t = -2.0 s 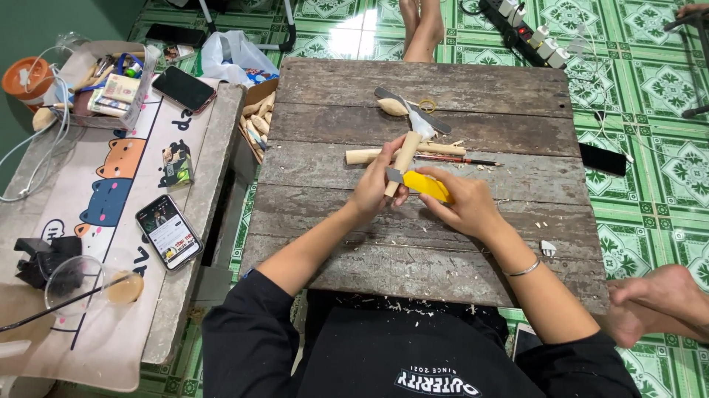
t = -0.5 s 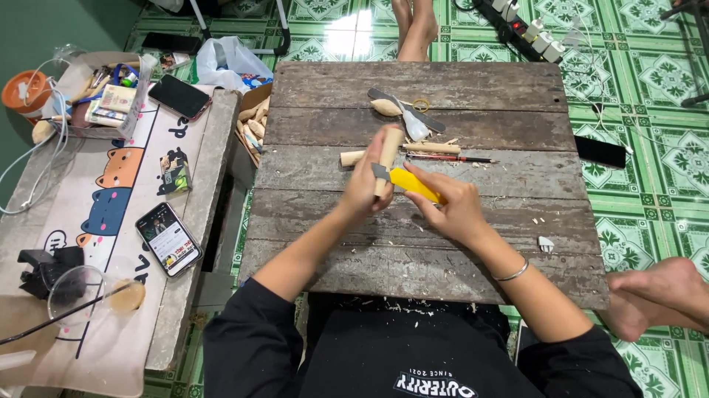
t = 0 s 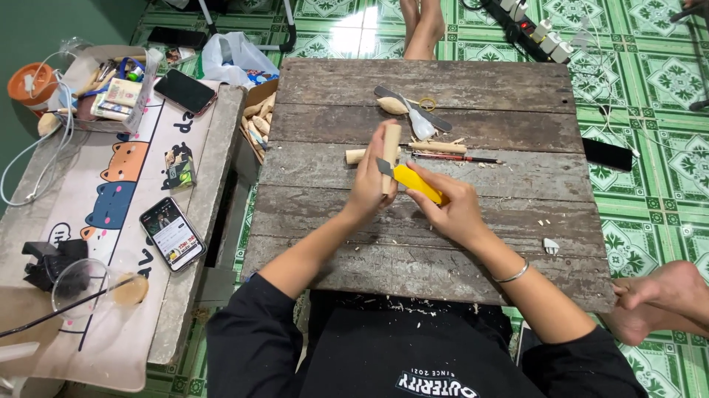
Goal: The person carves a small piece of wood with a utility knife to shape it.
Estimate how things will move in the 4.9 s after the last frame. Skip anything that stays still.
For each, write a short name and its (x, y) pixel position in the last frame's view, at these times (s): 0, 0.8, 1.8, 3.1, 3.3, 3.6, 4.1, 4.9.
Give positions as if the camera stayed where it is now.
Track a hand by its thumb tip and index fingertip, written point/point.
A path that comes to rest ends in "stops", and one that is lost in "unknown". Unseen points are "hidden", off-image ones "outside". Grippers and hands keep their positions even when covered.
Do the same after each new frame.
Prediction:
short pale wooden stick: (389, 158) (390, 161) (414, 184) (396, 163) (388, 160) (396, 162) (397, 156) (404, 157)
yellow utility knife: (413, 181) (412, 181) (435, 190) (437, 176) (463, 169) (450, 159) (425, 182) (427, 181)
left hand: (373, 138)/(394, 119) (377, 140)/(400, 123) (404, 164)/(423, 141) (402, 158)/(406, 131) (380, 143)/(390, 120) (386, 148)/(403, 139) (406, 166)/(401, 133) (424, 177)/(416, 136)
right hand: (410, 193)/(409, 164) (418, 190)/(410, 183) (420, 195)/(421, 188) (416, 195)/(417, 196) (433, 184)/(435, 183) (437, 173)/(448, 163) (427, 191)/(432, 174) (426, 188)/(433, 170)

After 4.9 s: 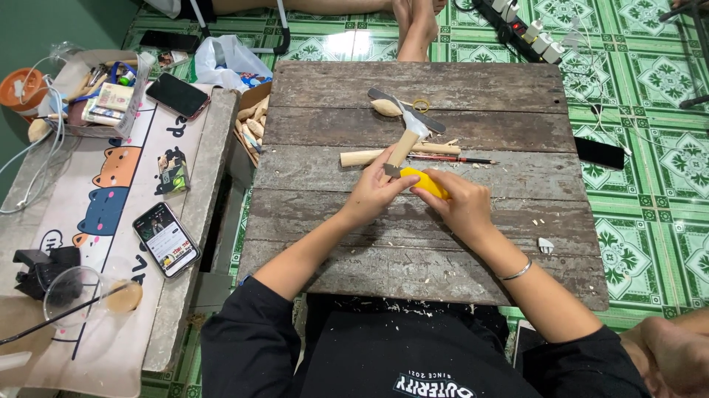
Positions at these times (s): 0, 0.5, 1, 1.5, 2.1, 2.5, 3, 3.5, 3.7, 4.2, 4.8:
short pale wooden stick: (398, 158) (394, 168) (395, 165) (390, 163) (388, 161) (385, 163) (389, 165) (386, 167) (387, 164) (389, 167) (384, 173)
left hand: (418, 178)/(409, 137) (418, 195)/(407, 139) (414, 195)/(407, 131) (414, 188)/(400, 127) (418, 180)/(392, 120) (418, 179)/(385, 124) (416, 181)/(399, 160) (424, 180)/(399, 180) (422, 179)/(396, 180) (423, 172)/(399, 179) (425, 170)/(401, 189)

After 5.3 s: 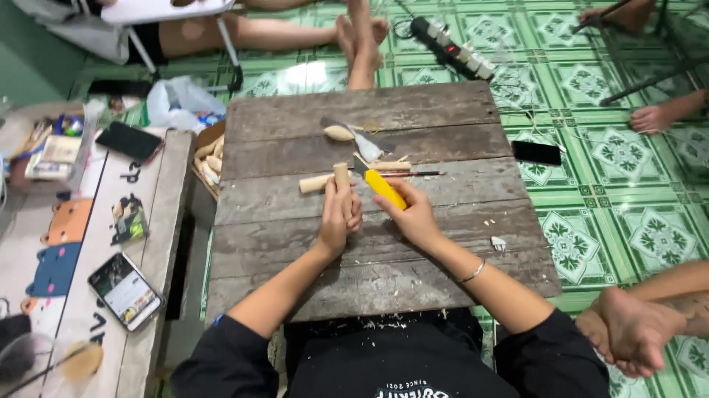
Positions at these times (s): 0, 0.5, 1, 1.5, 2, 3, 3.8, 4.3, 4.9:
short pale wooden stick: (343, 188) (349, 182) (357, 179) (354, 177) (354, 178) (352, 186) stops
yellow utility knife: (381, 186) (402, 169) (382, 201) stops
left hand: (348, 181)/(349, 176) (348, 179)/(359, 161) (367, 202)/(358, 158) (371, 201)/(362, 157) (372, 198)/(358, 156) (382, 196)/(358, 202) (382, 199)/(367, 191) (387, 195)/(370, 197) (382, 201)/(373, 180)
right hand: (376, 195)/(379, 179) (400, 183)/(406, 160) (383, 206)/(374, 192) (382, 205)/(373, 192) (383, 203)/(376, 189) (387, 204)/(385, 184) (387, 211)/(385, 193) stops

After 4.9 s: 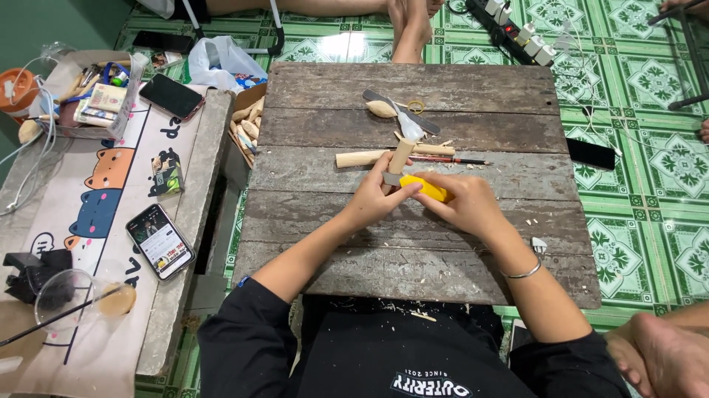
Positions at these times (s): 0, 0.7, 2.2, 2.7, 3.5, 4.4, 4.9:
short pale wooden stick: (394, 168) (393, 165) (391, 171) (391, 173) (390, 178) stops
yellow utility knife: (419, 186) (417, 185) (423, 181) (419, 182) (432, 173) (423, 183) (430, 178)
left hand: (420, 186)/(412, 164) (423, 177)/(413, 160) (422, 179)/(400, 188) (417, 175)/(404, 163) (411, 183)/(402, 165) (407, 183)/(401, 187) (410, 178)/(402, 178)
right hand: (423, 197)/(421, 176) (414, 195)/(416, 175) (424, 192)/(423, 173) (418, 192)/(413, 172) (427, 183)/(433, 163) (423, 191)/(424, 171) (427, 182)/(435, 163)

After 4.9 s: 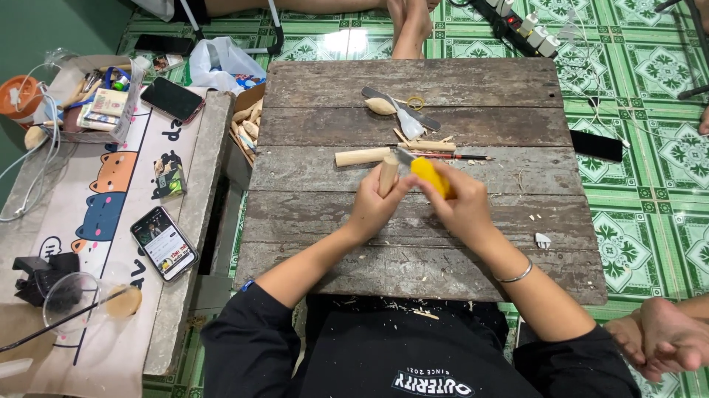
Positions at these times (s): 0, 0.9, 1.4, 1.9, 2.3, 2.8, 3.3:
short pale wooden stick: (387, 180) (388, 168) (395, 167) stops
left hand: (407, 176)/(399, 176) (380, 153)/(394, 141) (410, 180)/(399, 140) (412, 172)/(408, 152) (417, 183)/(407, 149) (412, 179)/(407, 155) (415, 186)/(403, 151)
right hand: (425, 178)/(432, 160) (429, 176)/(435, 159) (422, 188)/(423, 171) (417, 185)/(421, 164) (418, 191)/(419, 172) (417, 189)/(416, 169) (420, 195)/(418, 171)

